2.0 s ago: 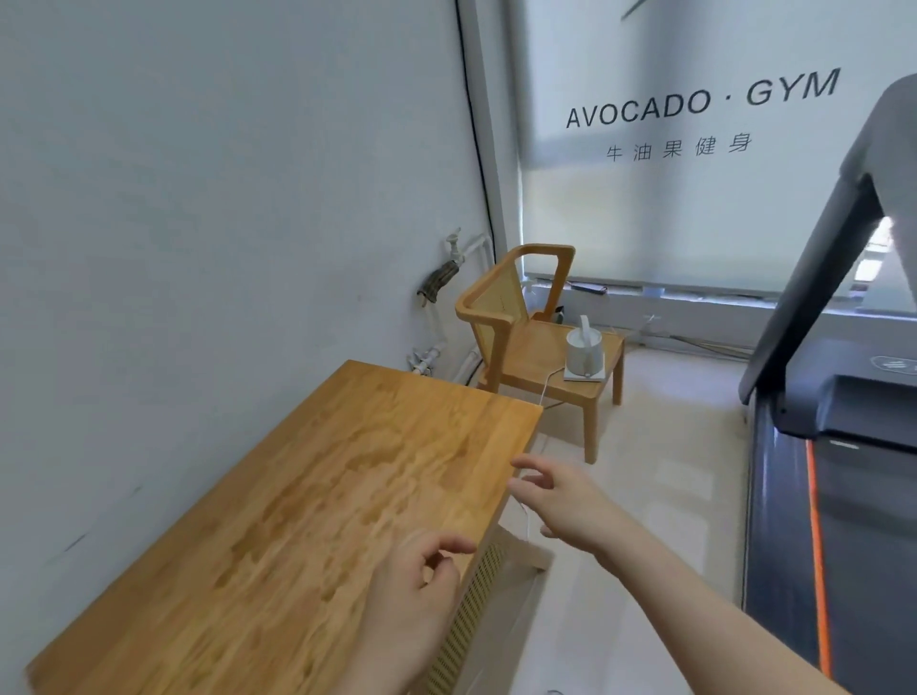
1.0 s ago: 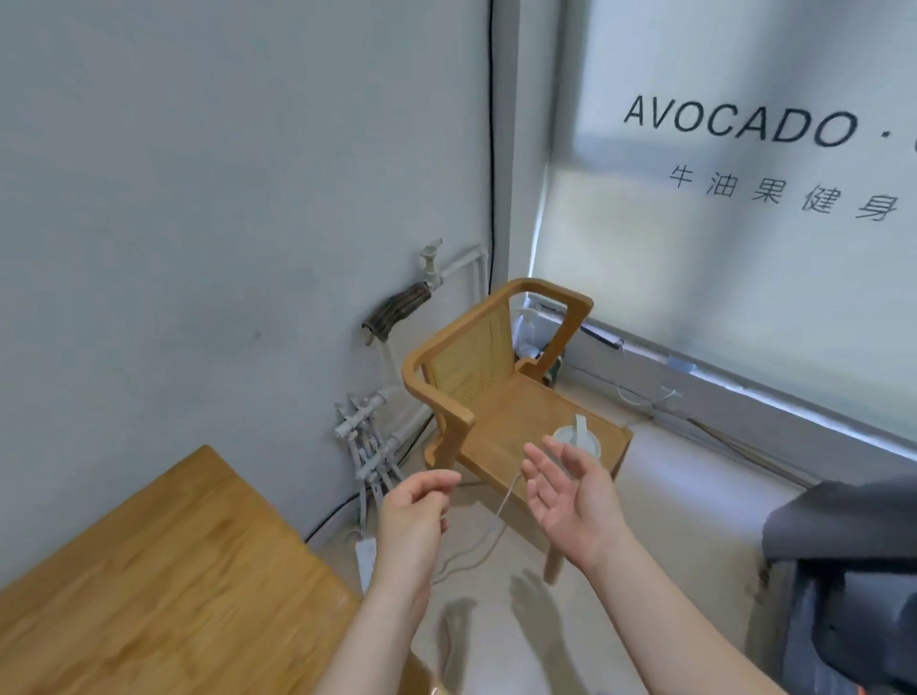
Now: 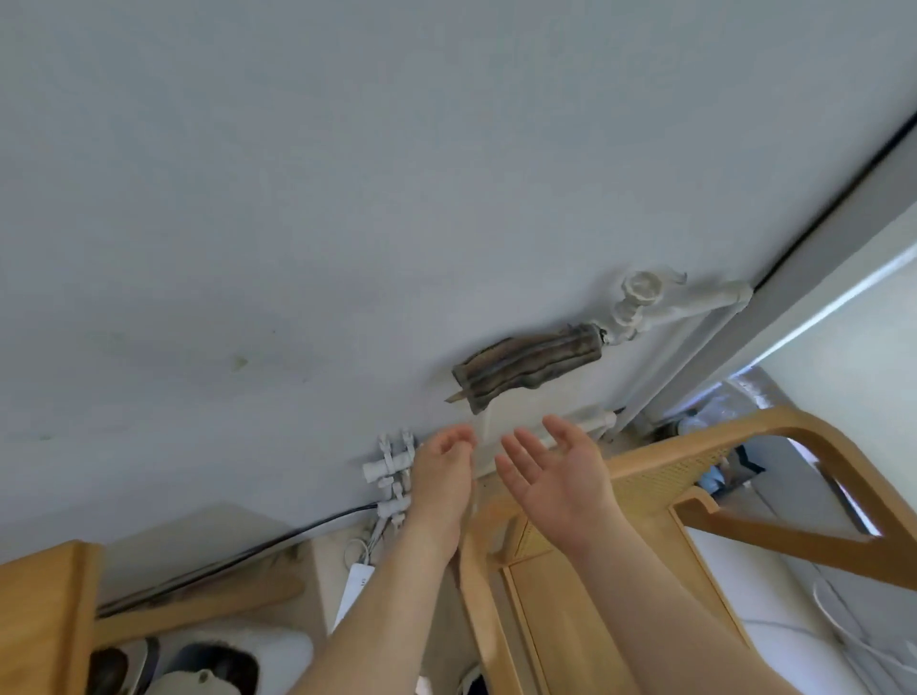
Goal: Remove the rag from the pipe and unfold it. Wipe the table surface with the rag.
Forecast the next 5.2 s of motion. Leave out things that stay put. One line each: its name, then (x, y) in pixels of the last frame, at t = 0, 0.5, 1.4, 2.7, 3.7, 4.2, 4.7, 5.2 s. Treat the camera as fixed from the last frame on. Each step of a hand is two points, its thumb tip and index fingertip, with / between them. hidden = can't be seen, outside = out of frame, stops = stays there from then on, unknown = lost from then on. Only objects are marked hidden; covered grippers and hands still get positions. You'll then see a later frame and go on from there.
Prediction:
gray striped rag: (526, 363) (528, 359) (605, 653) hidden hidden outside outside outside
left hand: (466, 445)/(479, 428) (482, 377)/(474, 370) (701, 531)/(598, 666) unknown
right hand: (540, 423)/(527, 429) (517, 372)/(500, 378) outside/(568, 586) unknown

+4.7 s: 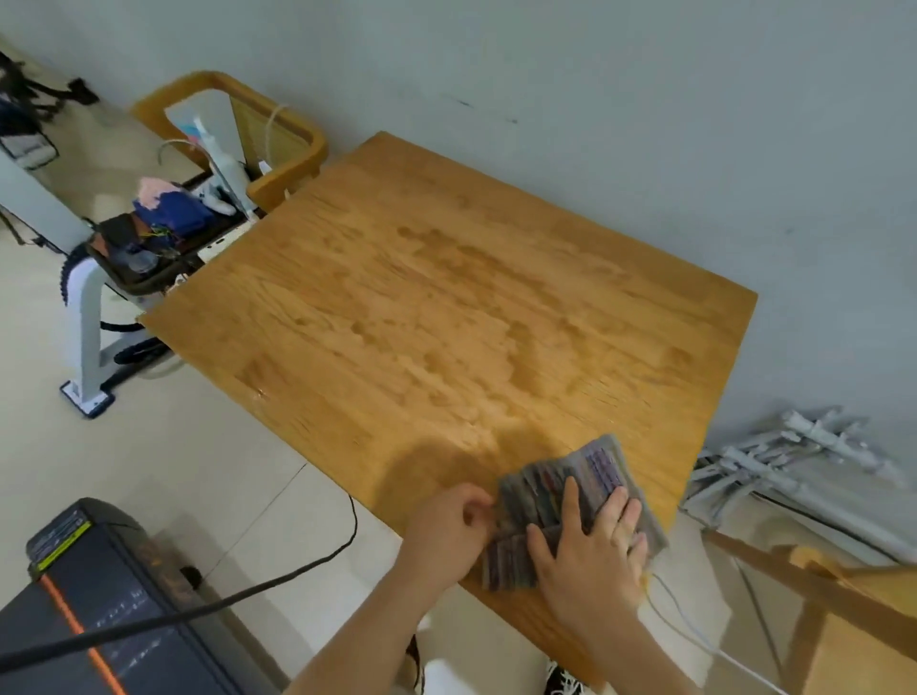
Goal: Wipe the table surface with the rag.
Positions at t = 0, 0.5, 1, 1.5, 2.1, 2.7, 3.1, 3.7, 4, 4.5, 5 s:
gray striped rag: (559, 504) (437, 426) (584, 534) (453, 466) (439, 431) (436, 431) (301, 362) (186, 294) (187, 294) (284, 348) (482, 444)
left hand: (479, 509)/(493, 494) (377, 466)/(388, 456) (450, 502)/(457, 501) (313, 424)/(292, 432) (287, 425)/(289, 443) (300, 422)/(296, 434) (247, 393)/(255, 393) (151, 310)/(169, 308) (142, 299)/(164, 311) (254, 368)/(264, 357) (451, 466)/(465, 435)
right hand: (534, 519)/(579, 474) (405, 456)/(430, 417) (570, 581)/(582, 522) (439, 500)/(458, 461) (421, 469)/(433, 427) (432, 470)/(432, 420) (292, 399)/(297, 353) (167, 340)/(162, 296) (156, 339)/(160, 292) (270, 393)/(270, 361) (451, 475)/(468, 437)

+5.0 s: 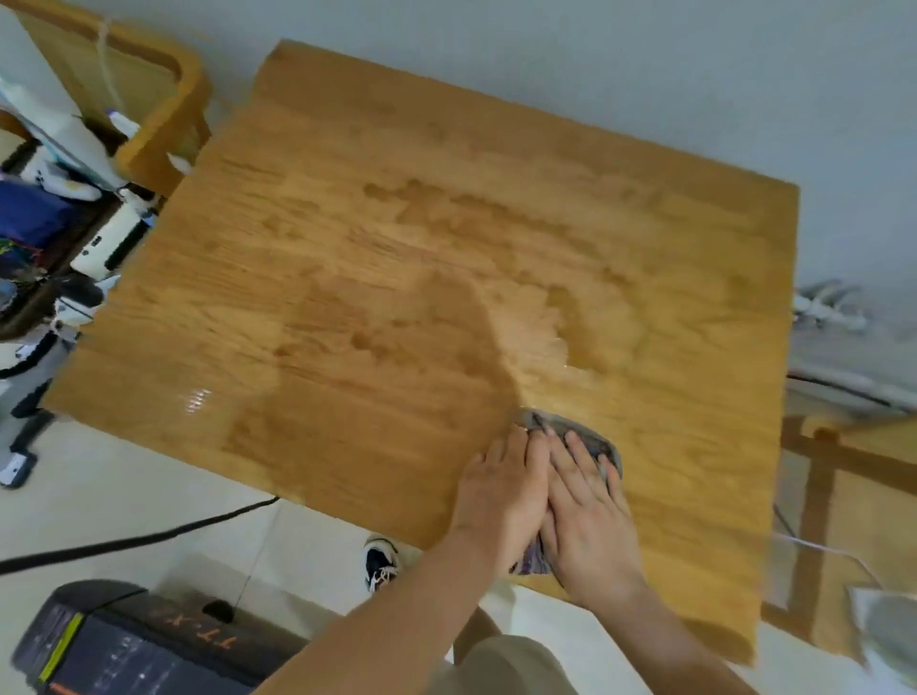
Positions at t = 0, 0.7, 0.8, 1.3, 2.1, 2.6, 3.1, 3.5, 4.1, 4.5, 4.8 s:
gray striped rag: (562, 447) (496, 436) (429, 431) (225, 367) (197, 347) (208, 184) (223, 228) (207, 213) (228, 352) (321, 392) (195, 318)
left hand: (533, 481)/(536, 440) (407, 457)/(408, 421) (369, 448)/(370, 417) (159, 390)/(161, 365) (91, 294)/(113, 321) (94, 297)/(113, 323) (95, 293)/(112, 320) (99, 298)/(113, 323) (100, 298)/(131, 320) (96, 296)/(113, 323) (97, 297)/(110, 322)
right hand: (540, 495)/(540, 442) (465, 470)/(467, 445) (400, 472)/(399, 450) (198, 420)/(198, 404) (209, 387)/(181, 368) (189, 209)/(199, 186) (216, 268)/(215, 245) (175, 244)/(198, 217) (178, 358)/(234, 334) (281, 416)/(324, 386) (146, 342)/(190, 312)

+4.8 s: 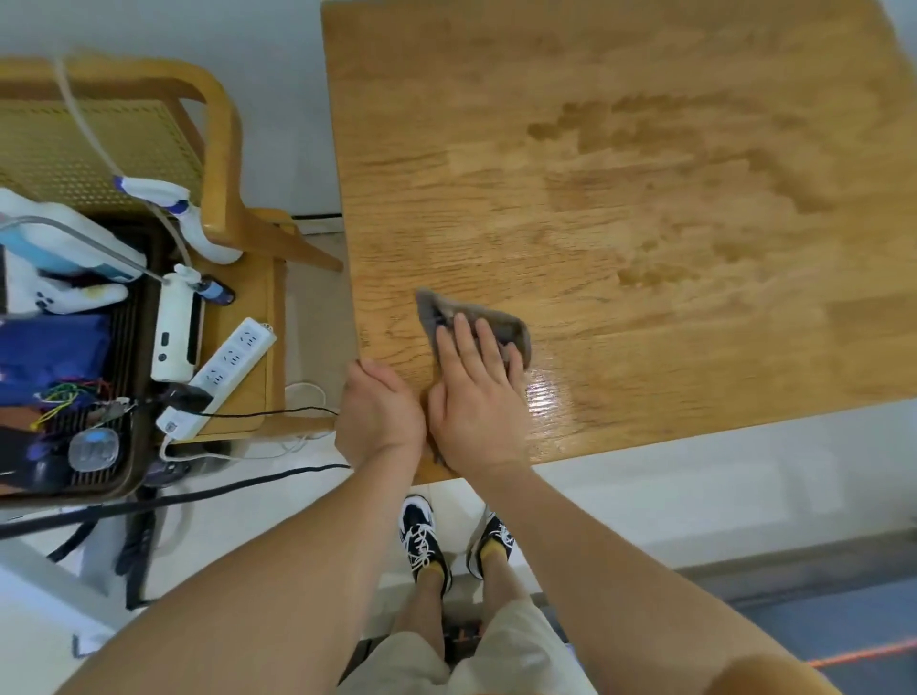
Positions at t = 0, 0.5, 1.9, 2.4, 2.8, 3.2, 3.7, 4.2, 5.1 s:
gray striped rag: (470, 332) (520, 323) (518, 325) (489, 230) (426, 259) (410, 180) (415, 248) (377, 65) (410, 97)
left hand: (357, 361)/(372, 382) (367, 361)/(365, 367) (448, 297)/(424, 263) (431, 283)/(433, 260) (365, 218)/(342, 181) (354, 224)/(337, 184) (343, 121)/(334, 94) (336, 107)/(325, 102) (346, 105)/(333, 114)
right hand: (443, 377)/(447, 332) (494, 365)/(501, 316) (523, 388)/(494, 346) (479, 280)/(466, 236) (457, 300)/(416, 283) (405, 226)/(393, 190) (421, 300)/(392, 261) (364, 103)/(353, 73) (410, 139)/(396, 112)

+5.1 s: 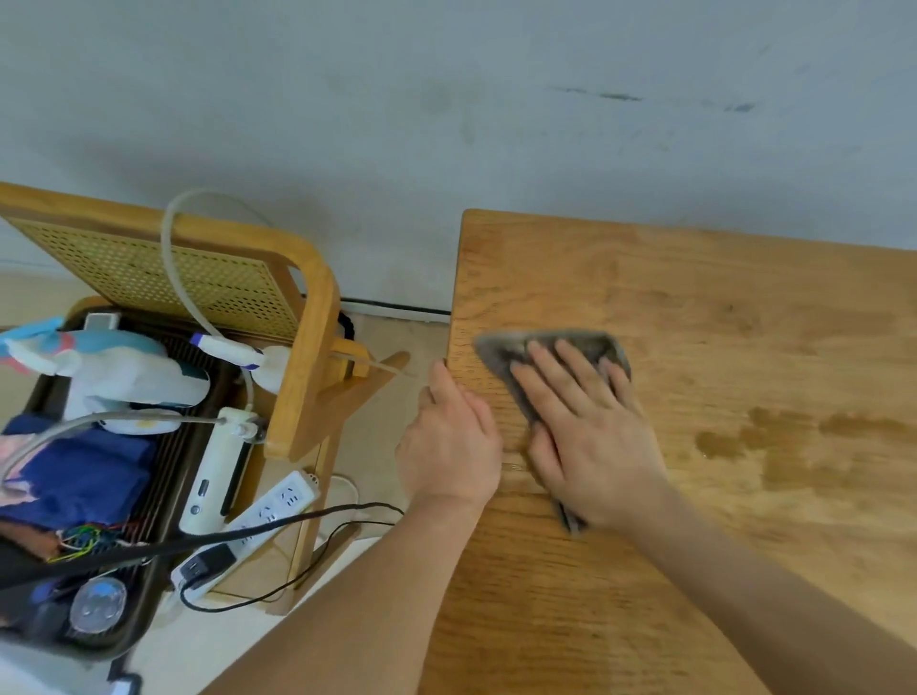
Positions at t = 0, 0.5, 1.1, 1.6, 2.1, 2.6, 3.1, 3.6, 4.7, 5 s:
gray striped rag: (547, 361) (555, 427) (587, 318) (612, 427) (762, 528) (714, 544) (665, 526) (646, 237) (661, 525) (687, 237)
left hand: (467, 385)/(446, 358) (459, 388)/(438, 365) (461, 387)/(442, 371) (469, 390)/(442, 351) (578, 453)/(556, 383) (575, 448)/(557, 385) (574, 447)/(554, 384) stops
right hand: (536, 423)/(523, 367) (534, 509)/(525, 436) (553, 370)/(557, 318) (573, 484)/(578, 420) (735, 592)/(740, 512) (715, 615)/(693, 536) (652, 587)/(618, 537) (630, 265)/(613, 224) (689, 586)/(639, 549) (677, 260)/(658, 222)

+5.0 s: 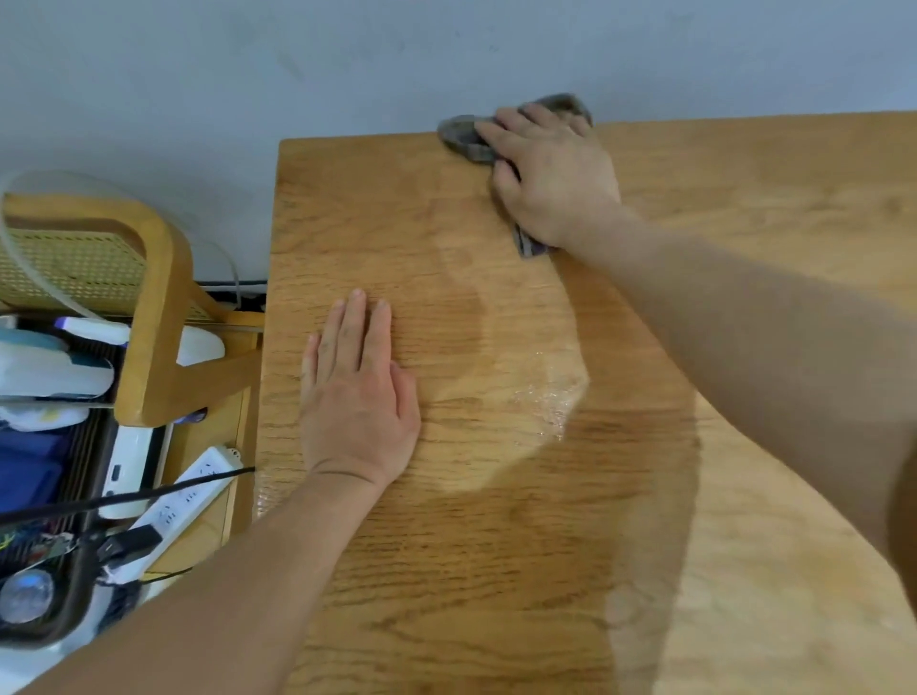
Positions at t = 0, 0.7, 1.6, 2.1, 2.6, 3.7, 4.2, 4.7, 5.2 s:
gray striped rag: (510, 136) (534, 268) (638, 593) (654, 244) (664, 240) (657, 410) (727, 172) (712, 473) (843, 621)
left hand: (394, 359)/(375, 300) (396, 369)/(377, 307) (555, 451)/(527, 380) (572, 414)/(542, 351) (568, 407)/(538, 349) (569, 415)/(553, 381) (566, 412)/(553, 381) (566, 413)/(556, 384) (712, 544)/(681, 468)
right hand: (499, 161)/(485, 126) (520, 312)/(513, 260) (648, 655)/(615, 589) (623, 287)/(619, 239) (634, 287)/(629, 234) (648, 485)/(614, 437) (680, 217)/(672, 171) (712, 534)/(672, 482) (812, 668)/(794, 596)

